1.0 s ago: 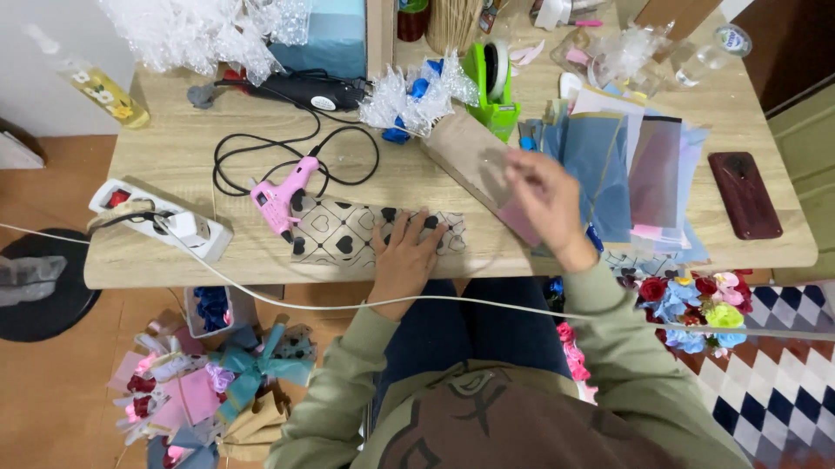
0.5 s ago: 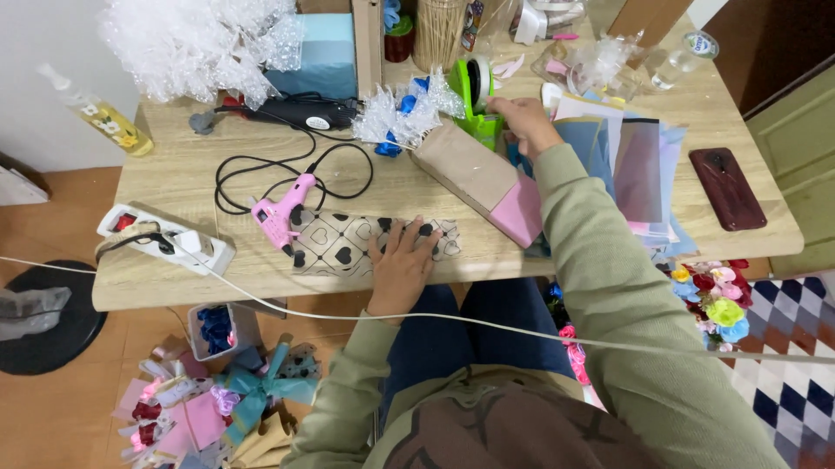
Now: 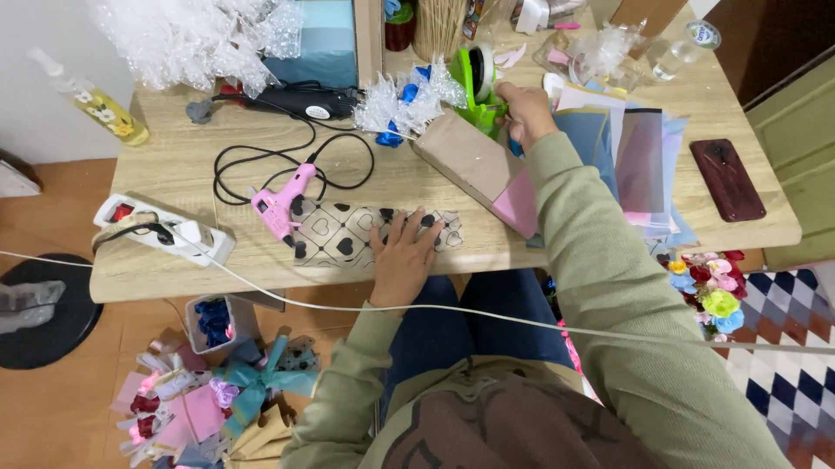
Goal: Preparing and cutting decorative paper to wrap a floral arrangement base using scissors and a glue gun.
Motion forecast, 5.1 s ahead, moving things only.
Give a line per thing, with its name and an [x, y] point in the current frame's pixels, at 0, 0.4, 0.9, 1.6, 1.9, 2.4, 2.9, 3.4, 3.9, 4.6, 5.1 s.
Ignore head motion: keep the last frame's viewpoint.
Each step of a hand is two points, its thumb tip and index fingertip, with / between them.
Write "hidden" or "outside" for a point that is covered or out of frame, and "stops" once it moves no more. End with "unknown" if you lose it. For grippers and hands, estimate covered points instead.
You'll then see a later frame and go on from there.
right hand: [495, 84]/[507, 93] [496, 101]/[516, 109] [491, 110]/[516, 128] [502, 118]/[505, 132] [458, 196]/[457, 203] [449, 229]/[448, 234] [447, 231]/[446, 230] [450, 246]/[447, 232] [447, 242]/[443, 218] [443, 263]/[444, 239] [439, 258]/[431, 234]

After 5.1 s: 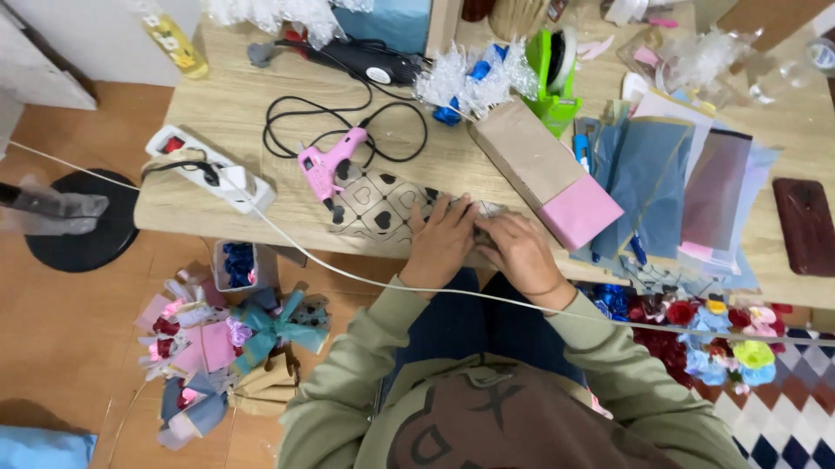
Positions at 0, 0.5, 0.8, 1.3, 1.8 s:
heart-patterned translucent wrapping paper: [408, 214] [425, 176] [484, 105] [424, 111] [350, 75]
left hand: [474, 231]/[479, 207] [472, 264]/[463, 248] [514, 231]/[487, 182] [463, 207]/[453, 181] [430, 178]/[425, 170]
right hand: [478, 246]/[476, 220] [514, 218]/[508, 205] [525, 210]/[524, 206] [529, 225]/[564, 158] [545, 253]/[591, 183]

